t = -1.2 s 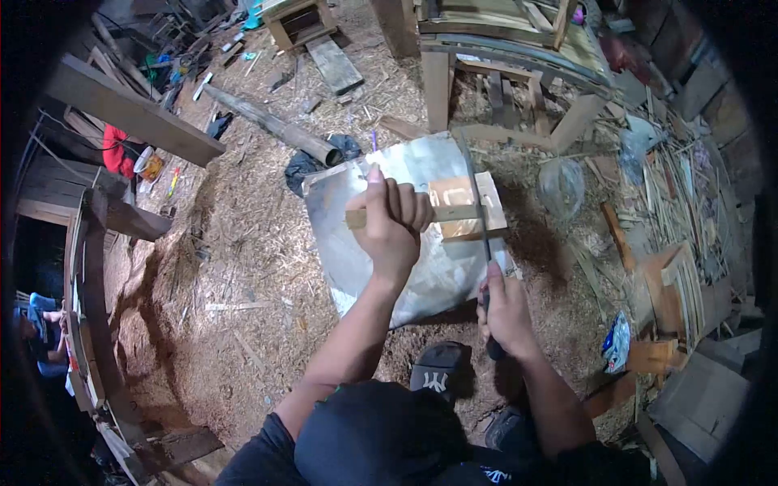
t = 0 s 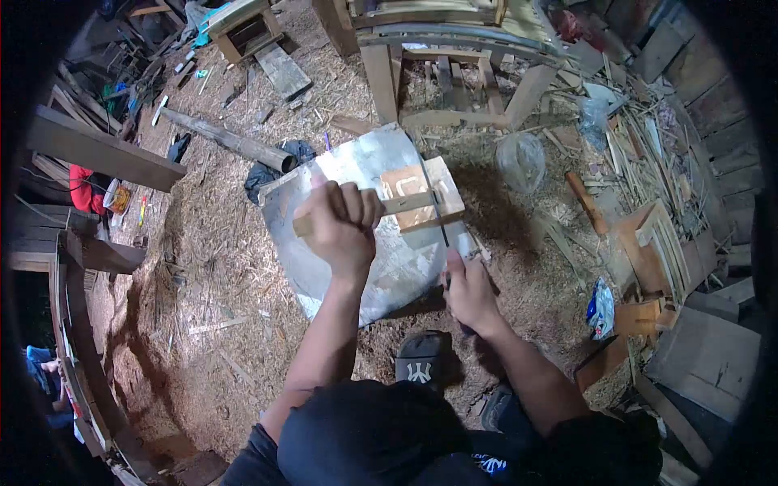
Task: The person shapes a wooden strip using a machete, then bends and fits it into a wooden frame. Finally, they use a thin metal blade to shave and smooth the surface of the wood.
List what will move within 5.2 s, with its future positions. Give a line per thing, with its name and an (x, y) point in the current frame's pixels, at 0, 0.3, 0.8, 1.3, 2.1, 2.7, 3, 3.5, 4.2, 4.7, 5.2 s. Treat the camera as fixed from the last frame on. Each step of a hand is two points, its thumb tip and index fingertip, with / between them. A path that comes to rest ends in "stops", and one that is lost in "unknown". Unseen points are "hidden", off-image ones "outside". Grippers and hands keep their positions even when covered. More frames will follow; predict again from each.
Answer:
black-handled machete: (444, 233) (496, 176) (446, 274) (446, 233) (451, 240) (477, 191) (455, 231) (485, 185) (422, 165) (436, 165) (458, 190)
short wooden strip: (371, 211) (371, 212) (370, 210) (365, 211) (375, 210) (379, 211) (383, 210) (405, 207) (369, 215) (380, 215) (380, 224)
left hand: (312, 166)/(334, 214) (314, 172)/(335, 218) (313, 171)/(338, 217) (313, 163)/(338, 210) (317, 170)/(342, 217) (324, 169)/(350, 218) (331, 161)/(356, 214) (355, 154)/(378, 208) (294, 183)/(330, 227) (241, 273)/(346, 239) (257, 254)/(352, 243)
right hand: (446, 247)/(445, 271) (489, 257)/(459, 297) (458, 251)/(447, 295) (454, 240)/(449, 279) (461, 253)/(454, 293) (485, 245)/(463, 289) (471, 229)/(462, 280) (502, 235)/(511, 242) (452, 203)/(454, 202) (467, 202)/(451, 168) (490, 229)/(471, 184)

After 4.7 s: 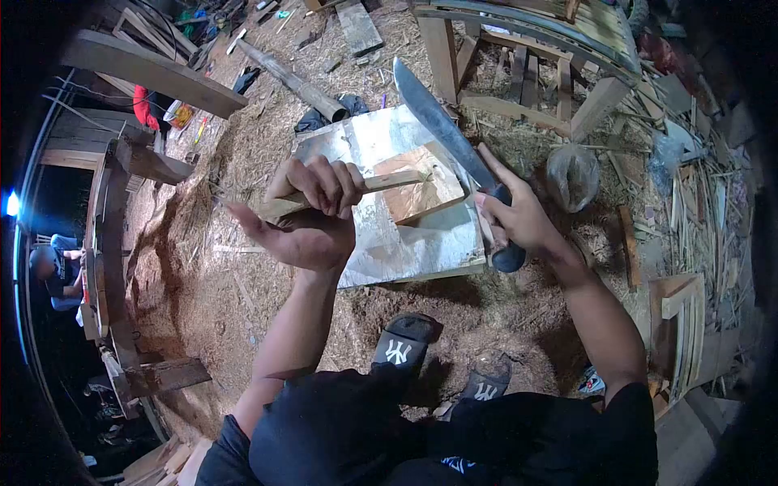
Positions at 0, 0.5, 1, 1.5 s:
black-handled machete: (459, 152) (469, 183) (444, 138) (464, 122)
left hand: (214, 213)/(313, 204) (232, 200)/(325, 209) (232, 227)/(328, 211) (239, 225)/(328, 213)
right hand: (480, 199)/(478, 159) (490, 236)/(488, 182) (480, 240)/(487, 180) (493, 231)/(506, 175)

